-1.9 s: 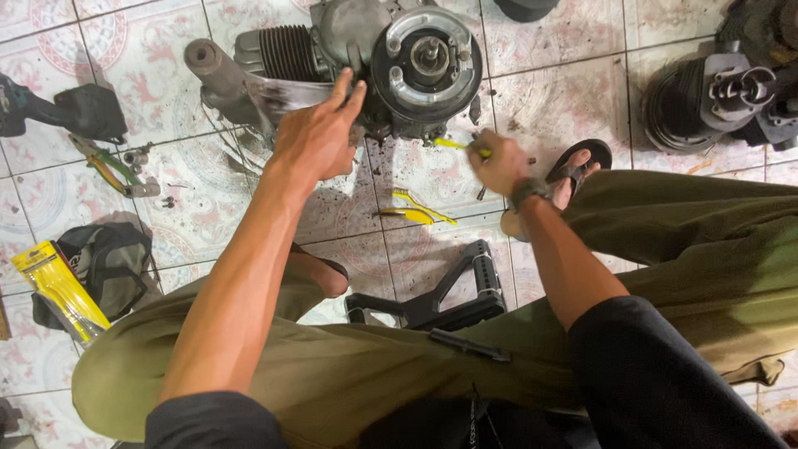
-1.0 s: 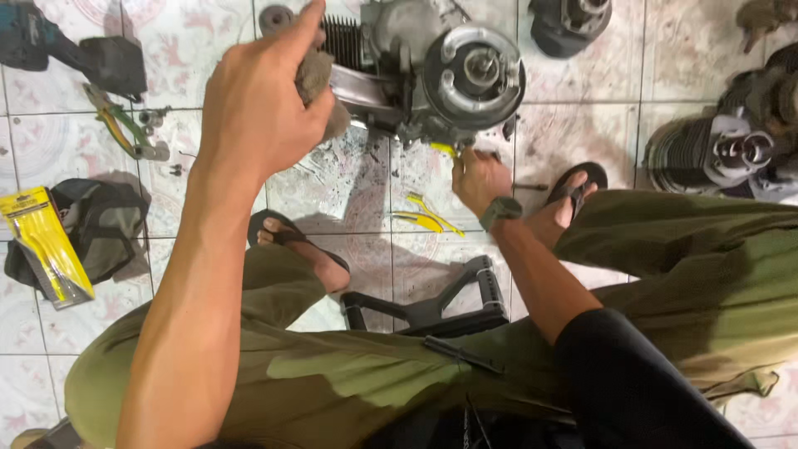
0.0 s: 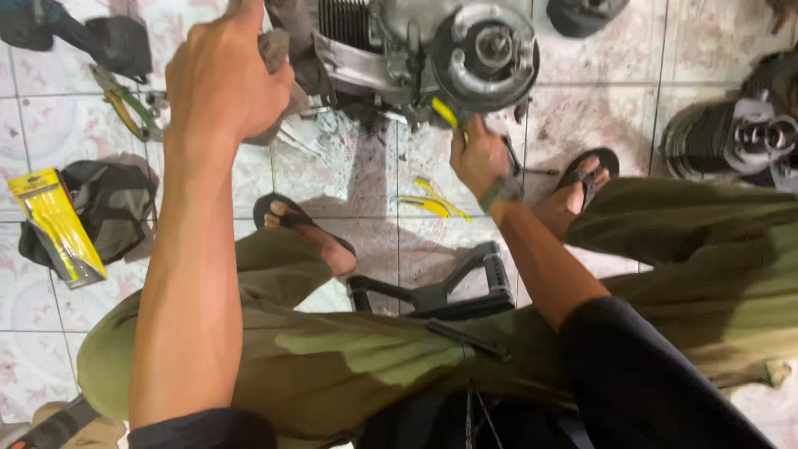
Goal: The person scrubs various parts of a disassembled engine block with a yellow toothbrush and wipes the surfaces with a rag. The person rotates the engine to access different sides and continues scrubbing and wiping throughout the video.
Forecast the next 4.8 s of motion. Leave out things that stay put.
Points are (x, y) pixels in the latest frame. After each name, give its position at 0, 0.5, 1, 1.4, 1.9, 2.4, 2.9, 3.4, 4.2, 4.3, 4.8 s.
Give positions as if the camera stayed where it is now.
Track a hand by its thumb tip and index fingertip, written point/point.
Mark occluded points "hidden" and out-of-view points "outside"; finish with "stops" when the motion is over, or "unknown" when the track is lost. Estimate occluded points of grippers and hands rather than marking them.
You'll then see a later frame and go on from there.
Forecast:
brown rag: (279, 70) (289, 77) (293, 79) (295, 79) (290, 73) (290, 73) (290, 71) (290, 70) (289, 71) (289, 71) (279, 27)
yellow brush with black bristles: (449, 117) (437, 125) (434, 120) (432, 115) (426, 119) (426, 124) (425, 125) (422, 125) (437, 127) (426, 133) (476, 176)
left hand: (281, 61)/(257, 11) (294, 75)/outside (298, 74)/outside (304, 77)/outside (294, 70)/outside (296, 68)/outside (293, 69)/outside (295, 67)/outside (292, 66)/outside (291, 64)/outside (284, 1)/outside
right hand: (458, 129)/(466, 117) (442, 136)/(448, 142) (439, 136)/(440, 135) (436, 133)/(441, 140) (433, 134)/(438, 142) (437, 137)/(440, 148) (436, 140)/(438, 146) (439, 144)/(435, 148) (445, 148)/(447, 144) (440, 155)/(440, 149) (492, 174)/(491, 170)

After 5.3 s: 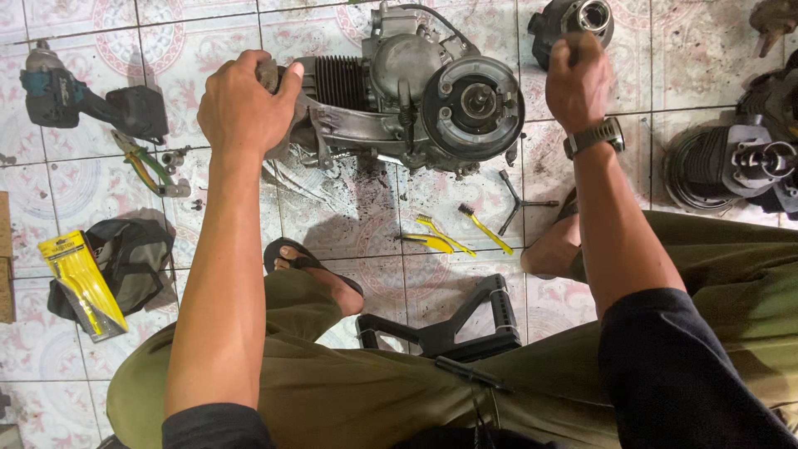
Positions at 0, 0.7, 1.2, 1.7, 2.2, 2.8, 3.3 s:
grey metal engine block: (401, 97) (403, 101) (403, 97) (404, 107) (407, 138) (410, 140) (393, 110)
brown rag: (279, 87) (292, 80) (287, 80) (291, 139) (330, 264) (337, 292) (323, 288)
left hand: (298, 64)/(268, 64) (302, 60)/(271, 98) (293, 66)/(276, 86) (299, 125)/(283, 133) (323, 217)/(291, 226) (321, 248)/(294, 256) (312, 233)/(258, 247)
right hand: (564, 45)/(559, 52) (496, 50)/(502, 79) (496, 66)/(502, 61) (498, 84)/(503, 104) (504, 132)/(507, 139) (460, 56)/(469, 60) (388, 11)/(417, 22)

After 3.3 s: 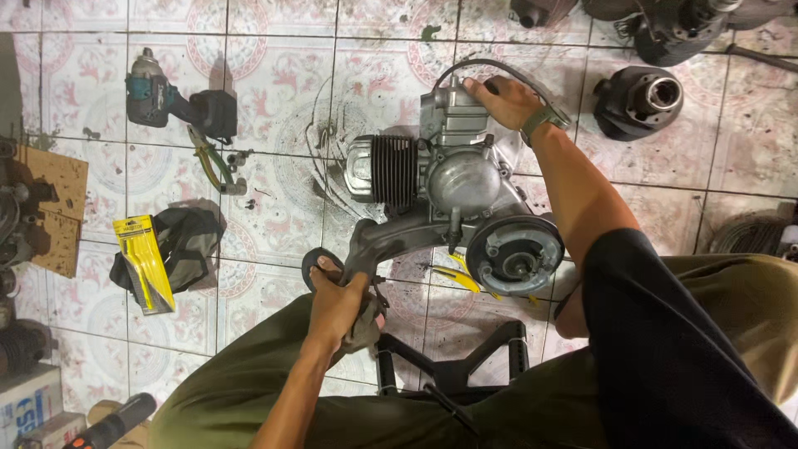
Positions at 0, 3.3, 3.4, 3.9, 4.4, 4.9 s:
grey metal engine block: (456, 177) (455, 138) stops
brown rag: (363, 322) (326, 217) (319, 220) (306, 228) (390, 247) (340, 233)
left hand: (363, 273)/(309, 271) (325, 193)/(311, 195) (329, 190)/(310, 205) (318, 233)/(298, 189) (382, 239)/(369, 226) (332, 217)/(326, 200)
right hand: (465, 79)/(487, 83) (481, 196)/(485, 202) (478, 239)/(490, 251) (484, 289)/(481, 268) (398, 257)/(405, 230) (467, 282)/(478, 275)

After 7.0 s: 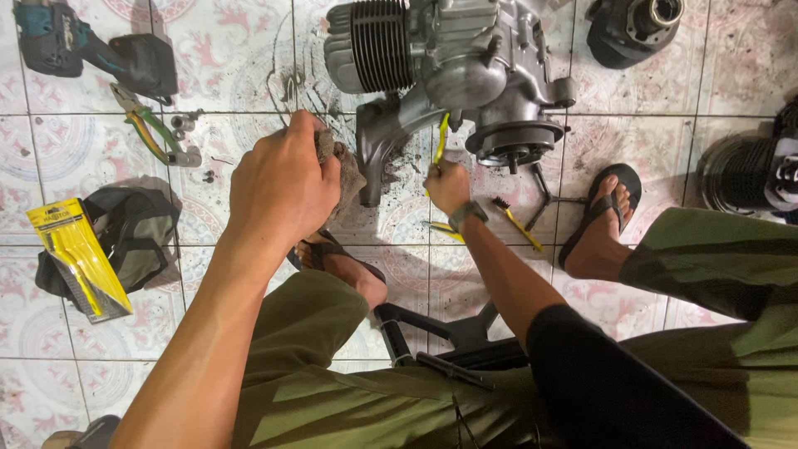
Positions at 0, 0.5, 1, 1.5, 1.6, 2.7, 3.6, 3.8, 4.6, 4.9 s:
brown rag: (342, 172) (340, 174) (339, 172) (342, 174) (343, 173) (341, 169) (274, 167) (274, 168) (257, 157) (249, 159)
yellow toothbrush-style brush: (440, 145) (431, 155) (435, 152) (445, 146) (442, 144) (430, 147) (424, 107) (415, 119) (401, 133) (406, 142)
left hand: (328, 166)/(315, 143) (324, 164)/(312, 139) (323, 164)/(310, 138) (327, 165)/(313, 140) (328, 165)/(314, 140) (327, 162)/(315, 139) (249, 138)/(236, 128) (249, 133)/(233, 124) (231, 127)/(221, 125) (214, 123)/(209, 118)
right hand: (429, 174)/(428, 180) (431, 182)/(431, 189) (444, 182)/(444, 176) (442, 169)/(433, 169) (435, 167)/(421, 176) (421, 180)/(418, 190) (437, 131)/(438, 132) (432, 128)/(430, 153) (422, 170)/(416, 164) (420, 163)/(417, 163)

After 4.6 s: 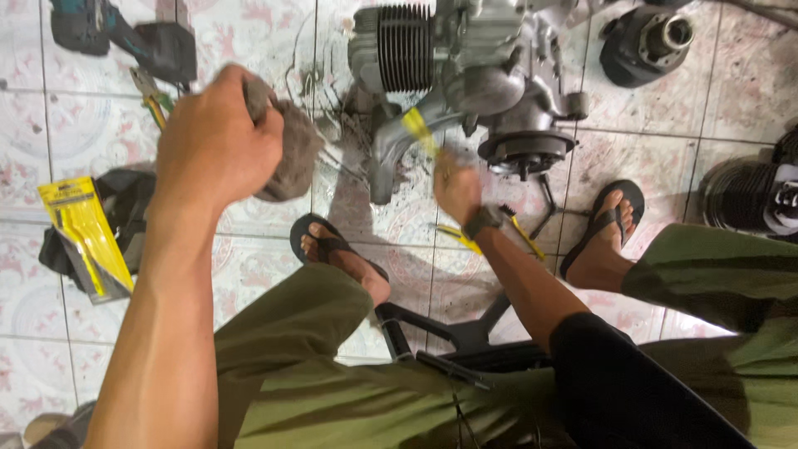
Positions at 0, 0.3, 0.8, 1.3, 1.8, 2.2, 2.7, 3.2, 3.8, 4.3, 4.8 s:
brown rag: (289, 147) (281, 148) (273, 143) (274, 146) (275, 147) (270, 149) (317, 147) (321, 136) (325, 133) (326, 135) (322, 140)
yellow toothbrush-style brush: (424, 135) (428, 144) (410, 154) (394, 181) (408, 161) (430, 186) (417, 193) (415, 188) (413, 190) (414, 195) (424, 190)
left hand: (269, 115)/(257, 114) (252, 111)/(246, 106) (247, 107)/(234, 97) (247, 111)/(230, 95) (244, 111)/(231, 97) (244, 103)/(239, 110) (296, 96)/(287, 107) (302, 95)/(296, 101) stops
right hand: (436, 174)/(431, 168) (435, 167)/(432, 167) (430, 165)/(427, 167) (415, 189)/(398, 166) (432, 180)/(416, 159) (439, 202)/(430, 183) (429, 204)/(419, 191) (423, 208)/(414, 196) (418, 205)/(410, 195) (423, 213)/(413, 205) (434, 199)/(428, 199)

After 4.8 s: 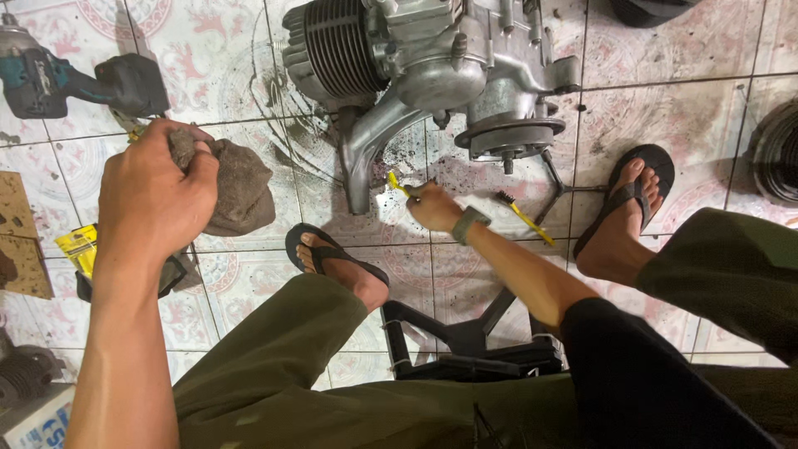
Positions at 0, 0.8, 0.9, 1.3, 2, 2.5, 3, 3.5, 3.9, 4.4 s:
brown rag: (237, 187) (277, 193) (284, 195) (416, 260) (417, 306) (429, 252) (435, 263) (433, 265) (434, 261) (560, 36)
yellow toothbrush-style brush: (400, 187) (455, 217) (476, 219) (491, 221) (422, 259) (458, 221) (465, 182) (391, 216) (329, 199) outside
left hand: (197, 147)/(200, 150) (287, 153)/(244, 156) (294, 161)/(251, 165) (404, 231)/(395, 235) (395, 255)/(411, 276) (445, 265)/(423, 233) (436, 244)/(441, 235) (403, 225)/(421, 221) (343, 201)/(362, 197) outside
right hand: (410, 197)/(407, 195) (484, 229)/(474, 218) (507, 235)/(499, 220) (477, 245)/(478, 242) (420, 277)/(418, 287) (445, 254)/(446, 243) (471, 229)/(460, 213) (433, 253)/(436, 223) (435, 257)/(434, 234) (566, 52)/(576, 13)

